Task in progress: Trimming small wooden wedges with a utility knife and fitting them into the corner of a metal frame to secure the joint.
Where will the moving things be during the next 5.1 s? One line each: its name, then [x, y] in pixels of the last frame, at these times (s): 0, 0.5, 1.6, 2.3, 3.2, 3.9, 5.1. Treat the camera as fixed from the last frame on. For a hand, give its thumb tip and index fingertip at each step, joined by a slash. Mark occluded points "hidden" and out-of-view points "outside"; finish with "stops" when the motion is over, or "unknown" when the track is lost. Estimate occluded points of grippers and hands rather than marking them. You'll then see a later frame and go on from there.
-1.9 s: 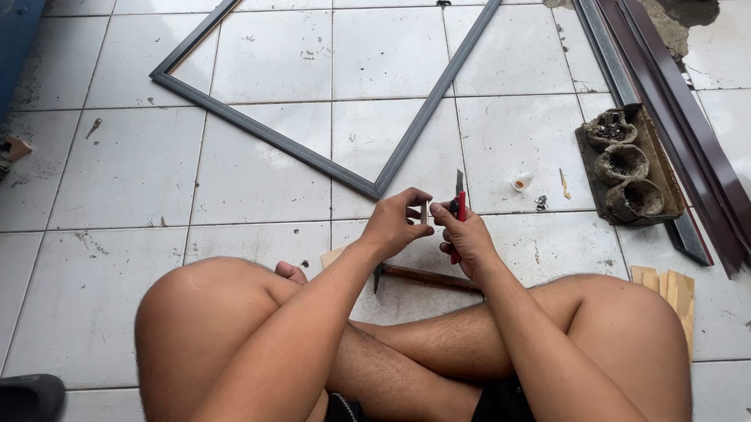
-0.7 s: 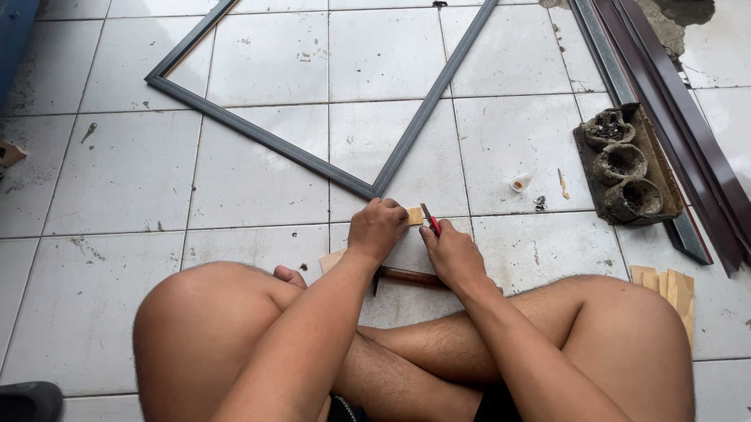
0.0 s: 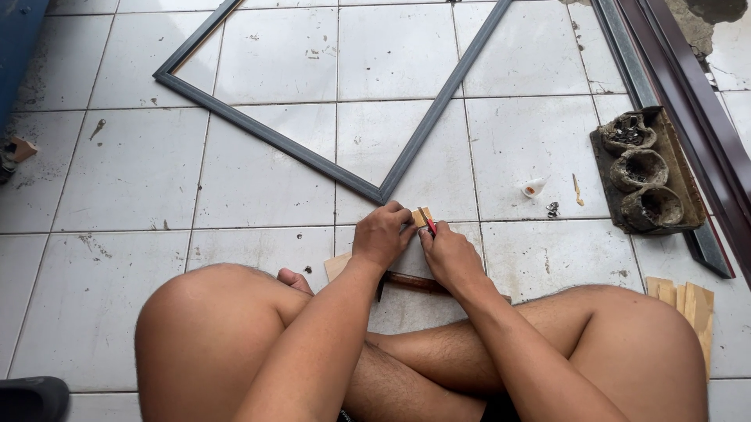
red utility knife: [432, 227] [438, 227] [440, 241] [460, 216] [459, 212] [469, 221] [457, 214]
left hand: [410, 227]/[409, 225] [406, 223]/[407, 224] [417, 225]/[413, 222] [426, 223]/[428, 222] [429, 224]/[426, 219] [422, 226]/[436, 214] [424, 224]/[427, 219]
right hand: [425, 233]/[436, 242] [432, 233]/[442, 241] [435, 249]/[443, 258] [448, 224]/[447, 212] [441, 218]/[450, 222] [442, 220]/[448, 220] [440, 225]/[446, 224]

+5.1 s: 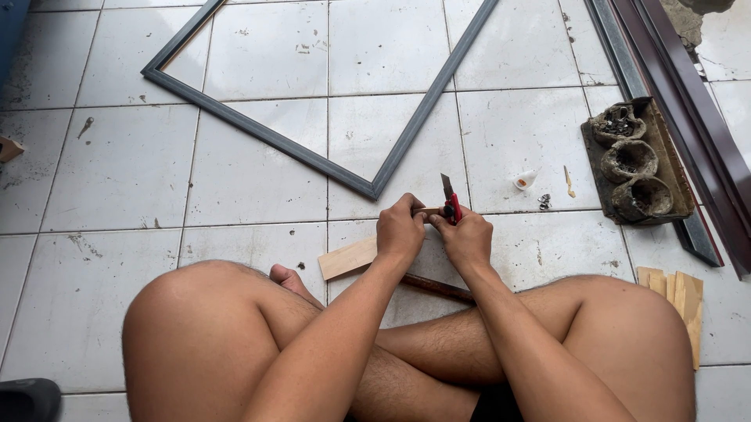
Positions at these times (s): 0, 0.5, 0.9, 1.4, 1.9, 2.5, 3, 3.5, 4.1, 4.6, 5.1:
red utility knife: [452, 206] [453, 213] [434, 223] [441, 243] [454, 213] [447, 210] [466, 211] [467, 208] [434, 217] stops
small rectangular wood offcut: hidden hidden hidden hidden hidden hidden [444, 211] [457, 219] stops
left hand: [419, 217]/[422, 212] [421, 227]/[414, 212] [418, 221]/[411, 222] [417, 217]/[411, 219] [422, 208]/[422, 211] [423, 219]/[422, 217] [427, 193]/[425, 196] [404, 213]/[414, 194] [411, 211]/[409, 216] stops
right hand: [435, 218]/[441, 217] [447, 213]/[453, 219] [431, 227]/[440, 234] [436, 252]/[445, 264] [440, 223]/[445, 208] [436, 217]/[441, 221] [449, 202]/[450, 205] [455, 204]/[454, 216] [434, 222]/[440, 232] [426, 221]/[437, 230] [425, 226]/[435, 235]

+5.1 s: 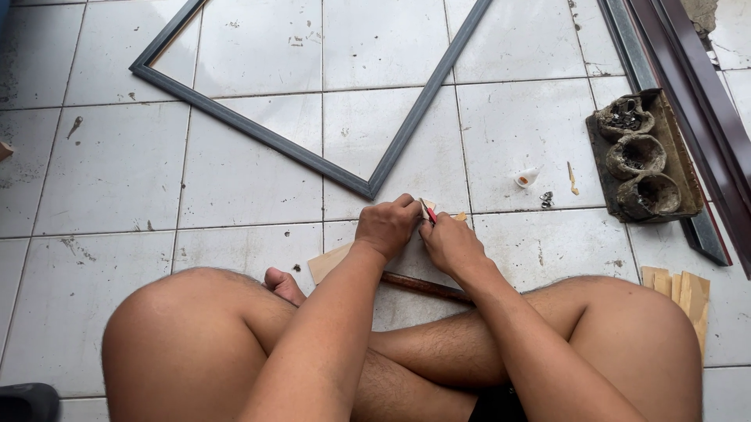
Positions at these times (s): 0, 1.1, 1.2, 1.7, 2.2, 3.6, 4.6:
red utility knife: [432, 216] [461, 224] [460, 223] [441, 213] [437, 210] [446, 229] [465, 230]
small wooden wedge: [424, 209] [423, 204] [426, 207] [429, 204] [432, 203] [417, 243] [434, 224]
left hand: [416, 210]/[409, 215] [413, 205]/[414, 202] [416, 206]/[417, 197] [417, 209]/[418, 213] [417, 206]/[418, 210] [414, 246]/[411, 245] [426, 219]/[426, 221]
right hand: [427, 226]/[438, 235] [456, 228]/[453, 242] [454, 228]/[453, 239] [438, 218]/[444, 225] [434, 216]/[443, 223] [424, 244]/[427, 238] [447, 223]/[446, 224]

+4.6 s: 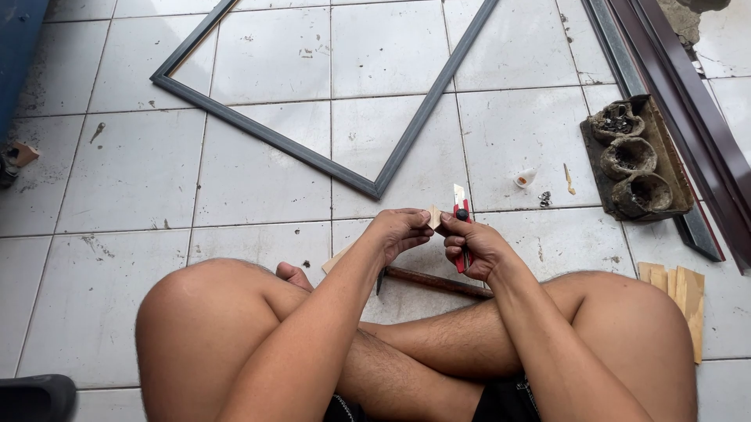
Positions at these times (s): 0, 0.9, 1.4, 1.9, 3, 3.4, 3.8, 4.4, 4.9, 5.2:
red utility knife: [462, 223] [457, 221] [455, 220] [435, 240] [433, 238] [429, 234] [438, 235] [466, 216] [472, 213] [475, 212]
small wooden wedge: [434, 218] [428, 222] [415, 225] [413, 221] [415, 217] [412, 217] [416, 218] [444, 211] [438, 210] [415, 201]
left hand: [426, 213]/[426, 216] [424, 219]/[419, 214] [414, 222]/[417, 231] [407, 219]/[413, 227] [407, 216]/[414, 227] [406, 215]/[407, 220] [408, 215]/[407, 221] [441, 209]/[430, 216] [442, 212]/[426, 205] [427, 208]/[424, 197]
right hand: [446, 217]/[445, 217] [433, 224]/[437, 222] [439, 226]/[444, 223] [431, 242]/[444, 250] [428, 240]/[440, 254] [425, 234]/[437, 252] [436, 235]/[446, 256] [449, 206]/[448, 219] [453, 202]/[455, 218] [462, 197]/[456, 217]

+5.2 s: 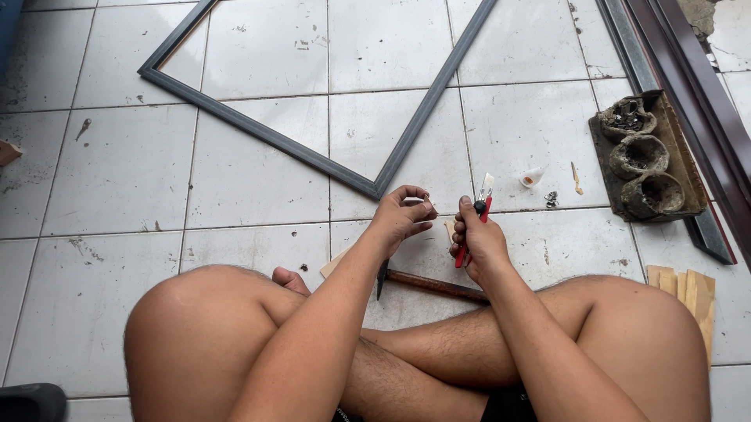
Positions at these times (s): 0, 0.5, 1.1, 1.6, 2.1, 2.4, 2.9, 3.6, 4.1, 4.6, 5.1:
red utility knife: [481, 212] [429, 223] [431, 223] [433, 224] [439, 228] [466, 217] [443, 217] [427, 236] stops
small wooden wedge: [418, 200] [411, 207] [414, 209] [413, 206] [397, 185] [425, 209] [422, 216] [408, 218] stops
left hand: [430, 207]/[427, 195] [407, 210]/[408, 205] [408, 211]/[408, 205] [409, 210]/[408, 205] [402, 189]/[403, 183] [430, 222]/[428, 201] [422, 204]/[421, 216] [396, 209]/[405, 222] stops
right hand: [468, 197]/[461, 217] [428, 224]/[437, 243] [429, 224]/[440, 243] [432, 223]/[441, 244] [438, 227]/[445, 250] [444, 214]/[448, 216] [429, 218]/[427, 229] [427, 235]/[433, 259] [426, 237]/[437, 257] [421, 237]/[433, 258] [421, 236]/[430, 259]

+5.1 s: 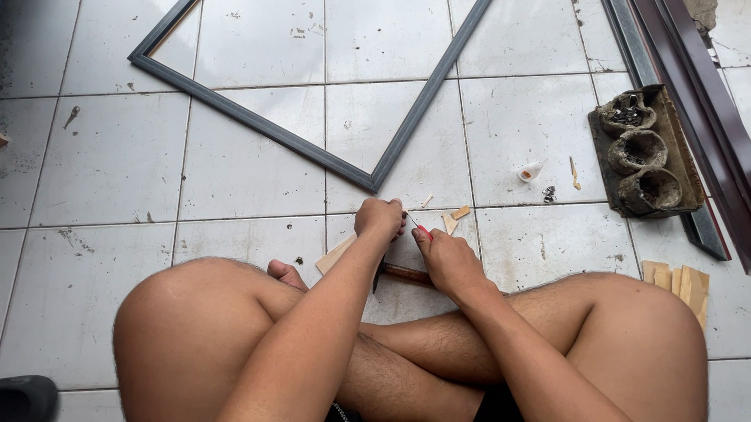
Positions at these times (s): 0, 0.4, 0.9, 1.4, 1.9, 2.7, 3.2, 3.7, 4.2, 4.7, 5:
red utility knife: [424, 232] [420, 229] [418, 224] [426, 228] [418, 226] [444, 262] stops
small wooden wedge: [406, 212] [406, 213] [404, 211] [408, 213] [407, 212] [429, 204] [438, 185] [430, 188] [425, 191] stops
gray rectangular frame: [324, 54] [324, 54] [324, 54] [324, 54] [324, 54] [324, 54] [336, 49] [340, 61] [339, 58] [339, 61] [329, 53]
left hand: [391, 205]/[399, 218] [393, 204]/[401, 220] [393, 203]/[401, 219] [393, 202]/[402, 220] [394, 203]/[399, 218] [421, 191]/[422, 217] [366, 184]/[365, 164] [406, 190]/[410, 177] [411, 191]/[414, 189] [411, 186]/[414, 183] [414, 194]/[418, 191]
right hand: [418, 230]/[426, 254] [417, 226]/[427, 251] [412, 220]/[425, 241] [425, 227]/[433, 254] [414, 225]/[428, 249] [437, 199]/[430, 189] [441, 185]/[441, 182] [438, 185]/[437, 183] [436, 187]/[437, 181] [481, 143]/[484, 152] [536, 186]/[559, 167]

